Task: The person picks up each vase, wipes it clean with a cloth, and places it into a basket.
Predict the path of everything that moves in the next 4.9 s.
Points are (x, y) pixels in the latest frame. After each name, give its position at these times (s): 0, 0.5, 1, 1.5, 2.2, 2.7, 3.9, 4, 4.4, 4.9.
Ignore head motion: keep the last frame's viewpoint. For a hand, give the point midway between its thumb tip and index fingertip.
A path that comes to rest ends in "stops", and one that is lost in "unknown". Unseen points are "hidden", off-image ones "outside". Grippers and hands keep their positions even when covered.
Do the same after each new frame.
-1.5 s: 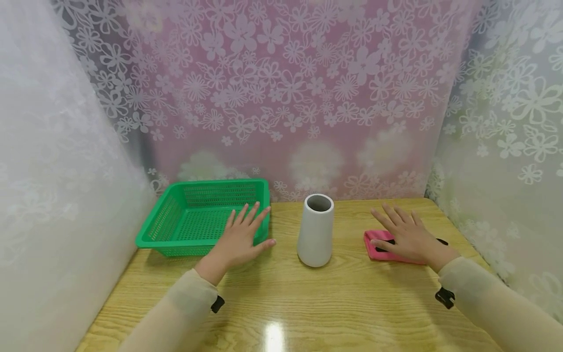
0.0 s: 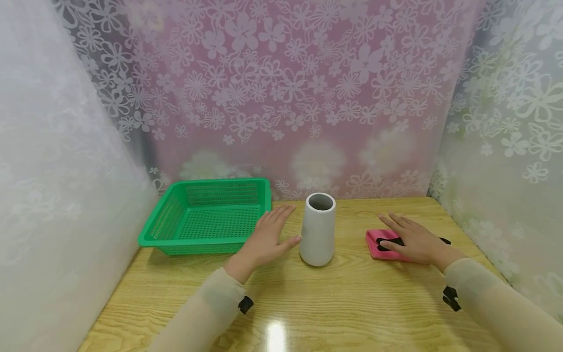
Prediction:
left hand: (304, 220) (310, 214) (317, 206) (321, 200) (325, 197) stops

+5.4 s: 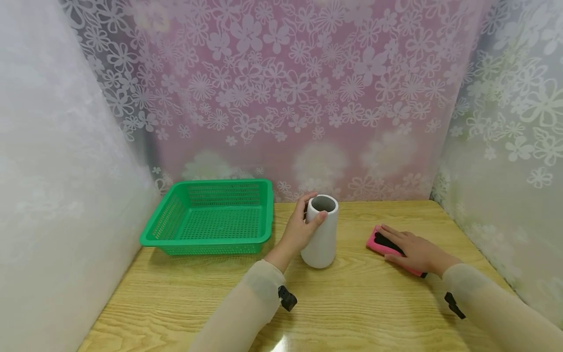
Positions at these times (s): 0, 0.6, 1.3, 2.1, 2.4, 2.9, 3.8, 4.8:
pink and black folded cloth: (394, 249) (393, 251) (394, 252) (399, 256) (398, 251) (387, 241) (356, 213) (338, 213)
right hand: (386, 243) (385, 244) (385, 246) (388, 247) (388, 235) (380, 225) (364, 199) (346, 203)

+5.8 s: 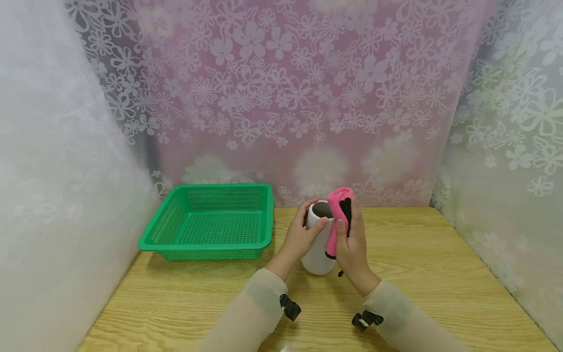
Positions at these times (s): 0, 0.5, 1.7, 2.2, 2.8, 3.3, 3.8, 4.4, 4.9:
pink and black folded cloth: (339, 221) (340, 224) (340, 229) (339, 237) (338, 248) (337, 257) (338, 263) (347, 260) (356, 244)
right hand: (350, 208) (353, 210) (354, 212) (353, 219) (351, 226) (351, 234) (349, 240) (354, 236) (364, 217)

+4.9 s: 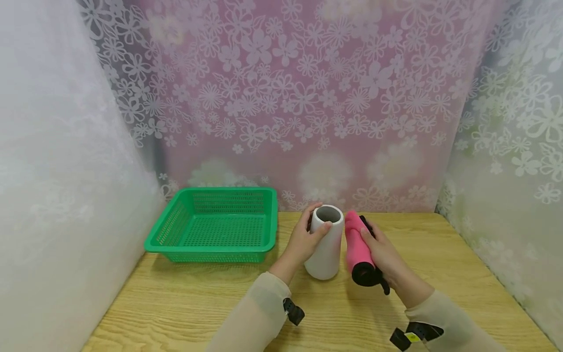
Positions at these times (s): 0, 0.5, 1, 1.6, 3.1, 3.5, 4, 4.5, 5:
pink and black folded cloth: (360, 248) (361, 239) (352, 233) (340, 230) (342, 235) (342, 236) (343, 238) (341, 249) (341, 255)
right hand: (368, 222) (372, 212) (362, 214) (352, 214) (358, 215) (359, 216) (359, 217) (356, 228) (357, 233)

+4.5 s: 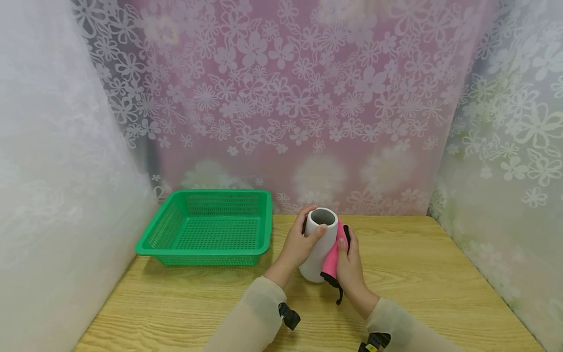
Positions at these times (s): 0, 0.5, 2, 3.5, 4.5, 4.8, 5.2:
pink and black folded cloth: (335, 252) (335, 258) (342, 267) (345, 232) (336, 227) stops
right hand: (350, 231) (351, 236) (351, 246) (359, 216) (345, 216) stops

